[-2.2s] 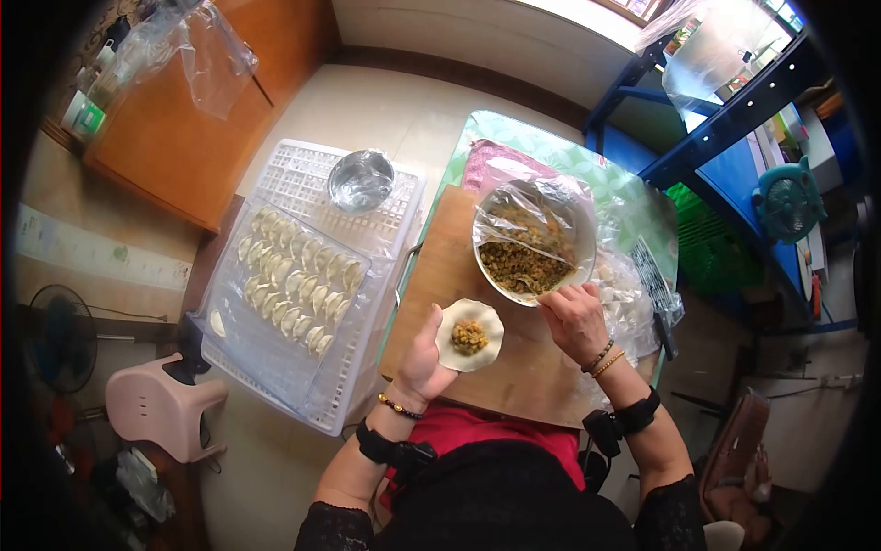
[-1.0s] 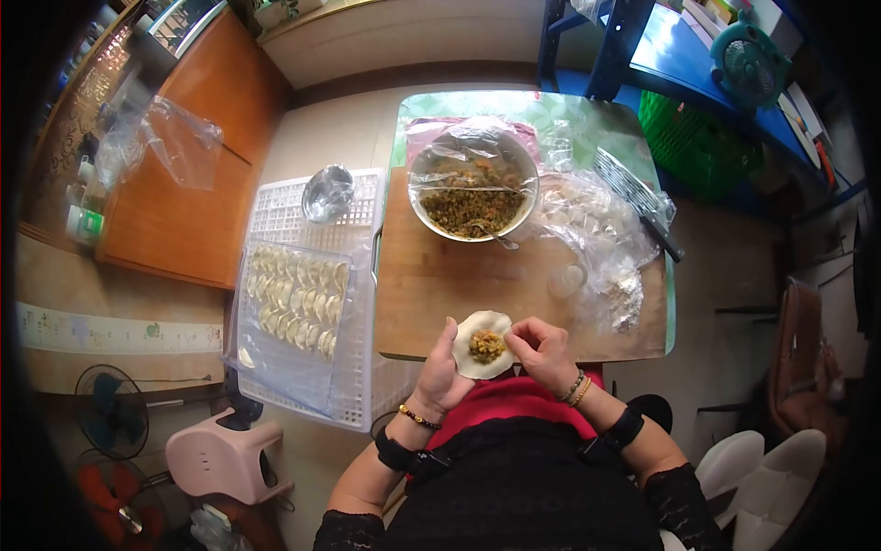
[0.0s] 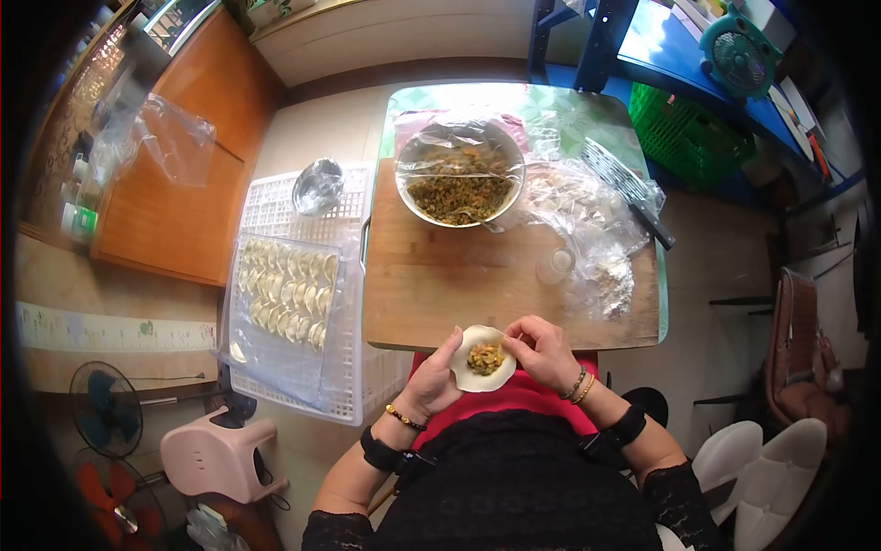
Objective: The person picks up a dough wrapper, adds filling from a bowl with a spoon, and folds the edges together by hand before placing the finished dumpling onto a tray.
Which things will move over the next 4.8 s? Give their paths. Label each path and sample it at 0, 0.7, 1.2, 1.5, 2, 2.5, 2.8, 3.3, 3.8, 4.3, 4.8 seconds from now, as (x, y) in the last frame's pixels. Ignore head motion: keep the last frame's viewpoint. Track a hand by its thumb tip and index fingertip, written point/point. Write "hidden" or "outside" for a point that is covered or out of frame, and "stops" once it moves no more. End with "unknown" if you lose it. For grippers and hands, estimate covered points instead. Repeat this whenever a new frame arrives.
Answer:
dumpling wrapper with filling: (483, 358) (492, 363) (490, 362) (489, 365) (489, 360) (493, 362) (493, 362) (492, 372) (498, 367) (499, 370) (484, 344)
left hand: (456, 327)/(494, 332) (465, 330)/(502, 336) (471, 332)/(503, 338) (474, 332)/(505, 342) (463, 326)/(503, 336) (470, 328)/(507, 338) (471, 329)/(509, 339) (481, 331)/(507, 351) (474, 324)/(517, 346) (479, 325)/(520, 347) (454, 314)/(498, 323)
right hand: (506, 341)/(508, 339) (510, 339)/(512, 341) (504, 344)/(508, 342) (500, 347)/(505, 343) (504, 342)/(507, 344) (508, 337)/(513, 338) (504, 344)/(510, 343) (498, 351)/(504, 344) (504, 342)/(511, 343) (504, 340)/(507, 343) (516, 326)/(517, 326)

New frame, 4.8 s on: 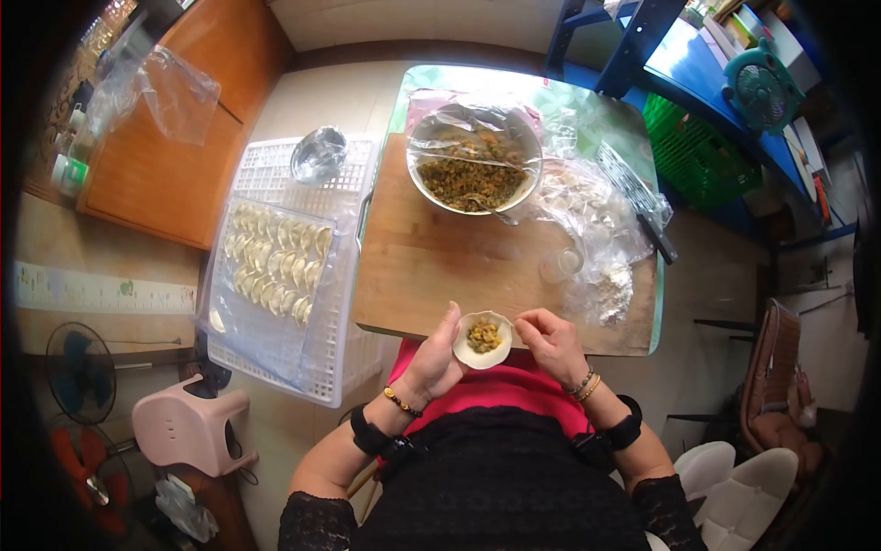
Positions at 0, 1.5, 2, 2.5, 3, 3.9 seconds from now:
left hand: (455, 304)/(498, 318) (447, 297)/(491, 301) (478, 339)/(504, 324) (485, 333)/(490, 315) (488, 335)/(492, 316) (496, 357)/(500, 328)
right hand: (518, 324)/(518, 323) (494, 356)/(489, 348) (508, 342)/(513, 334) (505, 346)/(514, 319) (509, 339)/(510, 330) (508, 348)/(513, 335)

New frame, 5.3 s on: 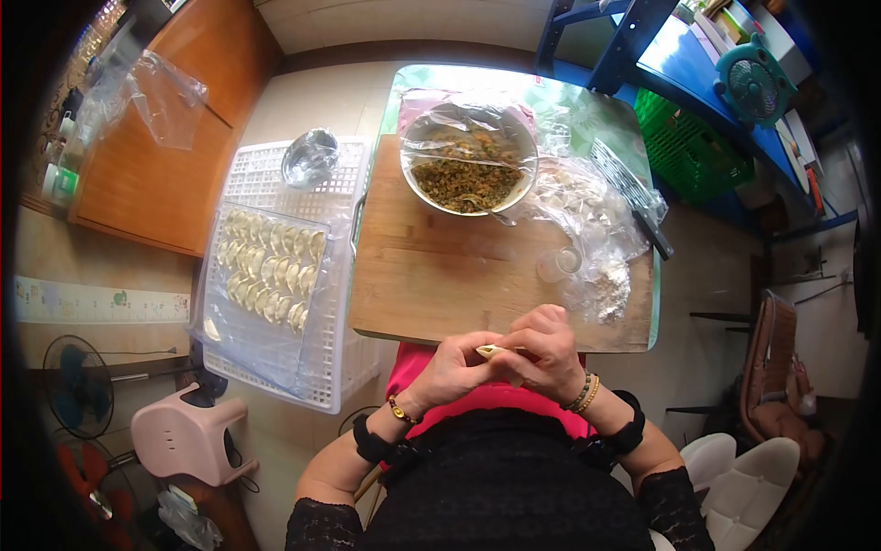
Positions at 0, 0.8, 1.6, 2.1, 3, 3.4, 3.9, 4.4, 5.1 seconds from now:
dumpling wrapper with filling: (491, 353) (490, 357) (481, 348) (500, 364) (526, 377) (521, 380) (507, 388) (485, 342) (490, 362)
left hand: (505, 362)/(515, 345) (498, 373)/(510, 361) (476, 363)/(485, 331) (496, 377)/(501, 335) (524, 379)/(535, 367) (524, 378)/(530, 381) (507, 373)/(514, 377) (478, 346)/(486, 325) (494, 371)/(501, 346)
right hand: (497, 357)/(505, 345) (480, 360)/(487, 334) (506, 351)/(511, 337) (521, 366)/(531, 354) (536, 363)/(540, 361) (519, 363)/(524, 360) (489, 365)/(492, 358) (511, 365)/(518, 366) (511, 367)/(517, 362)

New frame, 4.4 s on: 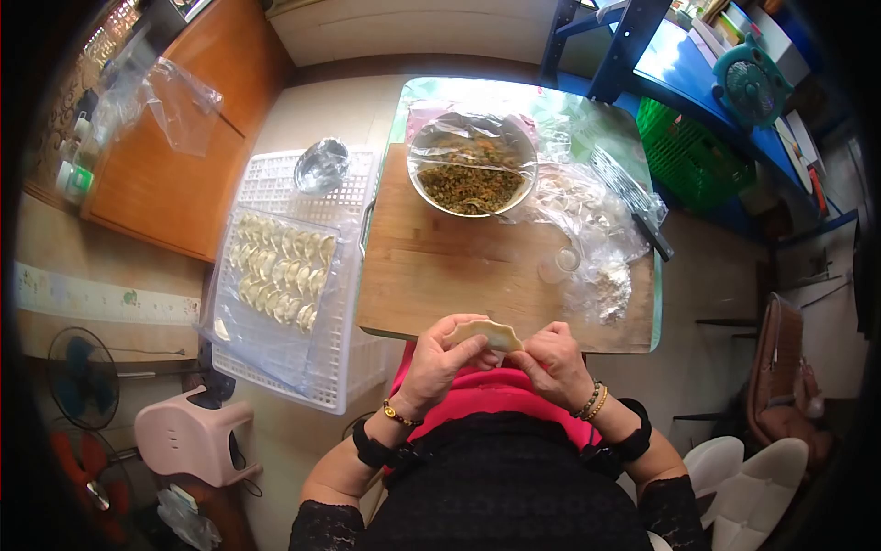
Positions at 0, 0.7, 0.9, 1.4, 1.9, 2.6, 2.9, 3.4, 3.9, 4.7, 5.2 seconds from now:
dumpling wrapper with filling: (486, 335) (486, 356) (438, 348) (217, 301) (220, 271) (217, 270) (216, 267) (221, 270) stops
left hand: (479, 338)/(486, 319) (495, 364)/(501, 340) (451, 350)/(456, 331) (228, 300)/(230, 300) (233, 278)/(232, 276) (227, 282)/(226, 277) (226, 279)/(224, 276) (230, 283)/(228, 279) stops
right hand: (511, 358)/(518, 360) (511, 359)/(517, 354) (504, 354)/(508, 344) (467, 341)/(465, 335) (452, 313)/(454, 314) (452, 304)/(455, 306) (456, 304)/(460, 305) (456, 300)/(464, 306) (449, 295)/(458, 300) stops

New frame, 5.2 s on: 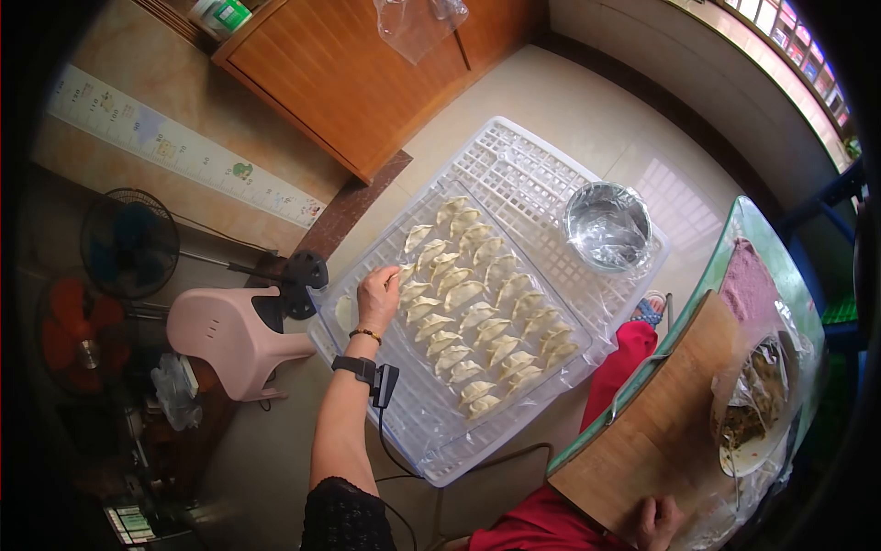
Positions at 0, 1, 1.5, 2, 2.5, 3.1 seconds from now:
clear plastic sheet: (440, 335) (440, 334) (438, 332) (441, 331) (433, 347) (536, 493)
left hand: (395, 277)/(396, 271) (376, 262)/(378, 266) (377, 242)/(389, 252) (366, 240)/(383, 250) (333, 294)/(353, 299) (614, 539)/(615, 532)
right hand: (649, 499)/(647, 501) (652, 498)/(652, 502) (653, 498)/(652, 502) (652, 498)/(651, 504) (652, 507)/(657, 498) outside/(682, 550)

